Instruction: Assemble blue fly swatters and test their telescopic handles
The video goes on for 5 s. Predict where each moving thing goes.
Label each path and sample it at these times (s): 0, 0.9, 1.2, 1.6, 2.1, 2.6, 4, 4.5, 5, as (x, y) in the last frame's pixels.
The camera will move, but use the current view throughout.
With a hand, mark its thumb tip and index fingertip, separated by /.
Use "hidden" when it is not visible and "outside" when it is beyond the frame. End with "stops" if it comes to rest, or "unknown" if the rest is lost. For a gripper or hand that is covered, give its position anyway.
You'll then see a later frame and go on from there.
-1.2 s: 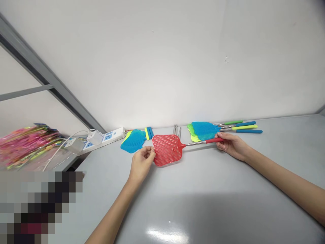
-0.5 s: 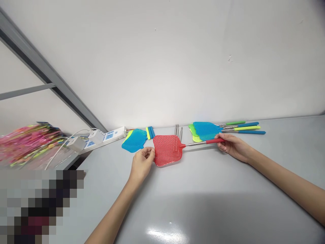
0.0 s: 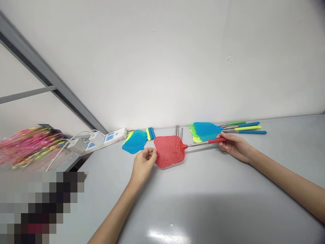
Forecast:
red fly swatter: (184, 147) (186, 144) (195, 138) (216, 126) (212, 128) stops
blue mesh swatter head: (136, 142) (136, 142) (136, 142) (136, 142) (134, 142) (144, 153) (165, 173) (167, 174) (165, 178)
telescopic metal rod: (182, 136) (182, 136) (182, 136) (182, 136) (182, 136) (182, 136) (198, 163) (197, 156) (200, 159)
left hand: (158, 151)/(158, 154) (158, 150)/(159, 155) (156, 149)/(157, 155) (149, 148)/(152, 149) (151, 153)/(146, 146) (163, 161)/(160, 152) (177, 188)/(166, 158) (178, 186)/(166, 160) (177, 179)/(166, 164)
right hand: (223, 133)/(219, 138) (218, 138)/(214, 137) (222, 131)/(217, 132) (242, 121)/(239, 122) (237, 126)/(235, 129) (228, 130)/(223, 131) (210, 177)/(219, 192) (215, 161)/(210, 151) (216, 147)/(218, 153)

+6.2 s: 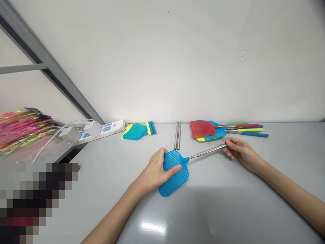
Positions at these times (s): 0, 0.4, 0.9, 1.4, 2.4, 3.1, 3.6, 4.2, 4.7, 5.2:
blue mesh swatter head: (174, 173) (174, 178) (170, 179) (164, 177) (166, 162) (169, 167) (172, 169) (173, 169) (173, 169) (177, 167)
telescopic metal rod: (208, 151) (210, 156) (207, 156) (203, 159) (206, 157) (207, 164) (210, 166) (211, 167) (212, 167) (215, 167)
left hand: (180, 166)/(170, 161) (178, 161)/(172, 162) (172, 156)/(168, 162) (167, 155)/(164, 160) (168, 150)/(172, 151) (175, 157)/(176, 155) (179, 162)/(177, 158) (177, 158)/(177, 157) (174, 156)/(177, 157) (168, 148)/(177, 157)
right hand: (226, 142)/(224, 144) (228, 142)/(225, 145) (226, 142)/(220, 142) (222, 146)/(218, 153) (222, 156)/(225, 164) (220, 163)/(223, 172) (220, 164)/(223, 174) (222, 165)/(224, 176) (222, 167)/(224, 176) (221, 169)/(220, 177)

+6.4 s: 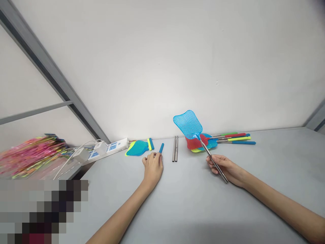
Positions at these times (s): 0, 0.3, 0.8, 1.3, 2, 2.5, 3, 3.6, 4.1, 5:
blue mesh swatter head: (188, 124) (203, 117) (242, 138) (258, 165) (252, 161) (252, 160) (251, 159) (249, 158) (250, 161) (206, 137)
telescopic metal rod: (213, 161) (213, 160) (209, 159) (204, 159) (205, 161) (207, 164) (209, 169) (210, 177) (216, 191) (199, 170)
blue handle grip: (161, 150) (162, 152) (159, 154) (169, 156) (173, 159) (181, 168) (184, 176) (187, 186) (191, 201) (188, 197)
left hand: (161, 158)/(163, 157) (155, 161)/(160, 153) (148, 154)/(154, 155) (158, 154)/(164, 156) (165, 155)/(167, 158) (179, 169)/(181, 169) (187, 178)/(190, 180) (190, 189)/(189, 195) (199, 202)/(192, 218) (193, 186)/(197, 201)
right hand: (212, 157)/(208, 162) (212, 157)/(207, 159) (211, 160)/(206, 158) (212, 156)/(203, 158) (211, 159)/(204, 161) (209, 162)/(201, 163) (205, 168)/(198, 171) (204, 169)/(219, 189) (204, 184)/(217, 202) (208, 137)/(200, 144)

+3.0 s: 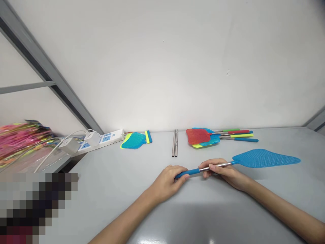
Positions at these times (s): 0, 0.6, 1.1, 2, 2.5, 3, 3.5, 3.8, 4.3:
blue mesh swatter head: (264, 159) (260, 157) (262, 160) (214, 132) (205, 137) (208, 139) (217, 128) (224, 133) (223, 132)
telescopic metal rod: (213, 166) (214, 175) (220, 190) (203, 167) (198, 176) (200, 175) (195, 163) (199, 176) (201, 182)
blue handle grip: (187, 174) (191, 184) (198, 204) (193, 198) (193, 205) (191, 207) (184, 179) (191, 194) (191, 206)
left hand: (189, 175)/(192, 177) (192, 187)/(191, 193) (204, 202)/(195, 218) (196, 184)/(200, 201) (192, 185)/(196, 206) (194, 184)/(192, 202) (188, 172)/(187, 187) (194, 180)/(192, 200) (195, 186)/(195, 207)
right hand: (210, 166)/(201, 168) (208, 166)/(224, 188) (207, 182)/(221, 201) (215, 132)/(207, 139) (207, 137)/(207, 154) (211, 139)/(210, 155) (212, 129)/(208, 146) (215, 138)/(216, 159) (213, 140)/(216, 163)

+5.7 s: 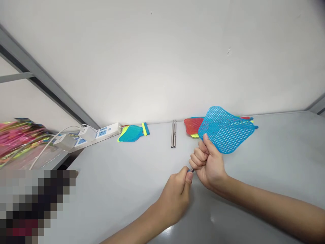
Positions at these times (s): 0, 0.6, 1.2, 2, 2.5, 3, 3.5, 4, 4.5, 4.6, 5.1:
blue mesh swatter head: (225, 130) (209, 129) (208, 117) (205, 122) (192, 119) (193, 120) (207, 114) (220, 117) (200, 114) (188, 114) (170, 128)
telescopic metal rod: (194, 169) (195, 172) (190, 157) (195, 168) (193, 162) (191, 161) (192, 152) (195, 163) (194, 160) (188, 157) (186, 165)
blue handle grip: hidden (187, 197) (182, 179) (188, 197) (193, 194) (190, 195) (184, 175) (187, 184) (190, 194) (187, 192) (205, 208)
left hand: (192, 173)/(189, 187) (193, 173)/(195, 188) (188, 165)/(191, 178) (191, 175)/(195, 191) (195, 175)/(203, 183) (193, 173)/(198, 180) (186, 164)/(194, 173) (188, 174)/(189, 191) (190, 175)/(200, 186) (188, 172)/(195, 172) (194, 178)/(199, 182)
right hand: (206, 134)/(208, 154) (197, 138)/(202, 156) (197, 128)/(197, 140) (196, 134)/(203, 147) (189, 135)/(182, 147) (190, 134)/(182, 149) (194, 129)/(191, 133) (197, 127)/(205, 144) (189, 136)/(188, 145) (189, 135)/(181, 145) (182, 149)/(180, 159)

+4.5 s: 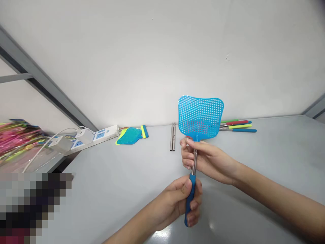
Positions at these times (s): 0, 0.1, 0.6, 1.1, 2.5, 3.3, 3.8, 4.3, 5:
blue mesh swatter head: (200, 117) (188, 117) (170, 131) (137, 157) (148, 168) (150, 170) (148, 169) (147, 168) (142, 165)
telescopic metal rod: (194, 164) (188, 161) (186, 170) (171, 165) (187, 163) stops
blue handle grip: (190, 199) (187, 197) (206, 215) (204, 178) (216, 163) (212, 161) (213, 158) (214, 158) (216, 161)
left hand: (190, 180)/(200, 192) (188, 176)/(195, 177) (194, 183)/(199, 187) (184, 166)/(182, 173) (179, 161)/(179, 174) (179, 160)/(178, 180) (177, 160)/(176, 179) (175, 158)/(175, 179) (165, 155)/(170, 173)
right hand: (189, 139)/(188, 149) (189, 138)/(181, 149) (182, 152)/(180, 163) (178, 164)/(176, 163) (181, 158)/(185, 175) (178, 161)/(188, 172) (180, 159)/(190, 169) (180, 159)/(190, 168) (181, 159)/(189, 170)

